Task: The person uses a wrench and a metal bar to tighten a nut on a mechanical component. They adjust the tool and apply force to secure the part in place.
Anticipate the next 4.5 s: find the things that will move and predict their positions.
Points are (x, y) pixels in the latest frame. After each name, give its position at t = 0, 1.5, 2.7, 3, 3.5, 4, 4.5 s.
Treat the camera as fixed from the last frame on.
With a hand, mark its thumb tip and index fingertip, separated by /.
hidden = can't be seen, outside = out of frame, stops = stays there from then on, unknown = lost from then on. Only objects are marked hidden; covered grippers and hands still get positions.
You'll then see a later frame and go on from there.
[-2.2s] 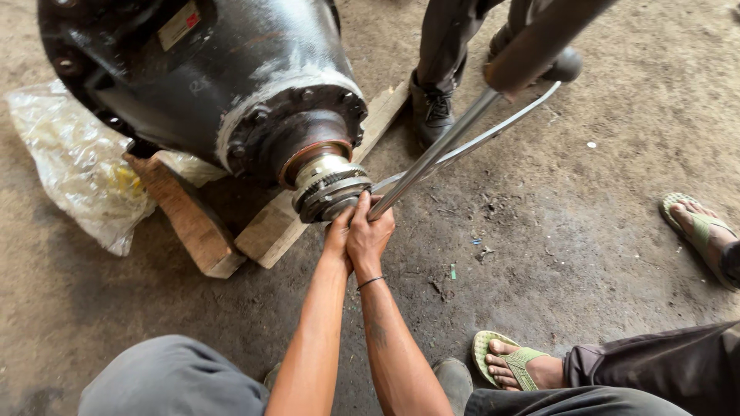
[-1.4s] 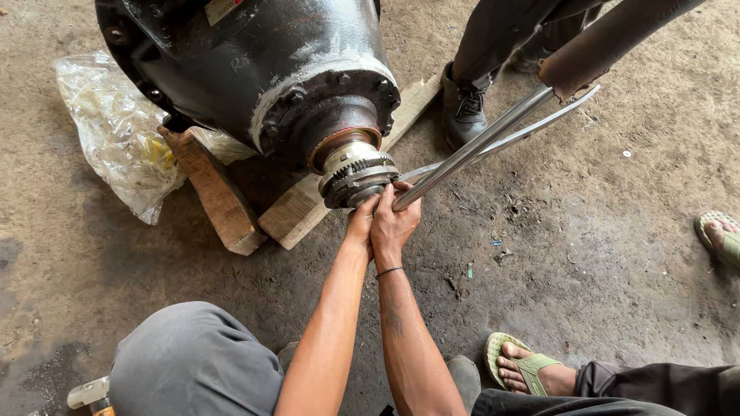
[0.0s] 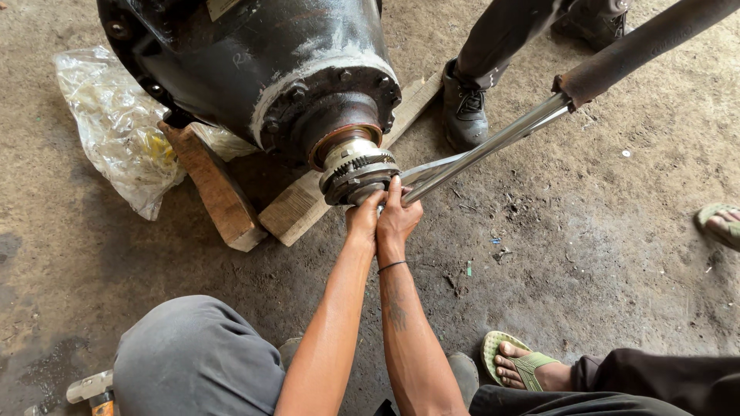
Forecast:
long steel socket wrench: (480, 151) (474, 180) (482, 129) (474, 131) (478, 132) (469, 143) (469, 145)
right hand: (397, 178)/(392, 190) (472, 181)/(452, 178) (476, 156)/(442, 158) (448, 166)/(427, 167) (403, 182)/(399, 183) stops

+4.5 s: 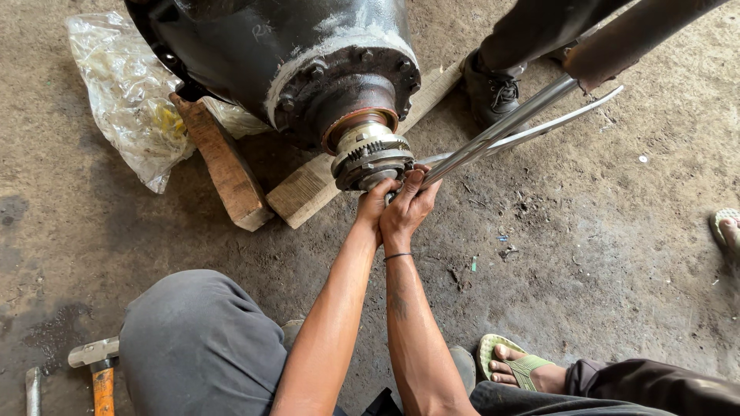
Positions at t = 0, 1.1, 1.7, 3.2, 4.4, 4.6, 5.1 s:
long steel socket wrench: (486, 139) (487, 140) (491, 149) (474, 180) (515, 181) (510, 149) (504, 126)
left hand: (396, 183)/(400, 182) (398, 183)/(399, 181) (400, 187)/(396, 184) (400, 176)/(390, 181) (408, 199)/(403, 207) (401, 194)/(400, 197) (397, 182)/(396, 189)
right hand: (418, 172)/(414, 168) (424, 173)/(417, 169) (434, 174)/(420, 174) (464, 189)/(451, 188) (502, 192)/(470, 188) (483, 173)/(452, 176) (473, 159)/(440, 164)

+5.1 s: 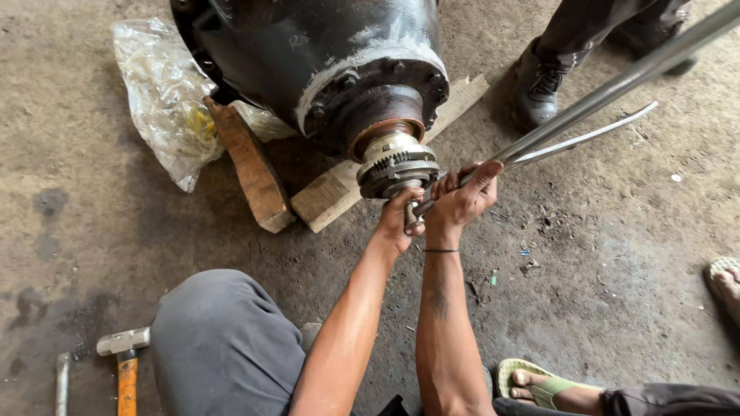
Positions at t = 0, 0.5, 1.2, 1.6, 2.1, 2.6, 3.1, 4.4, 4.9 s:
long steel socket wrench: (532, 140) (530, 131) (520, 137) (515, 145) (517, 147) (523, 144) (525, 146) (519, 158) (519, 159)
right hand: (500, 172)/(465, 176) (468, 171)/(450, 175) (426, 174)/(423, 187) (427, 176)/(423, 188) (429, 175)/(427, 185) (432, 174)/(429, 185) (435, 173)/(431, 187) (481, 196)/(456, 193) (465, 198)/(436, 196)

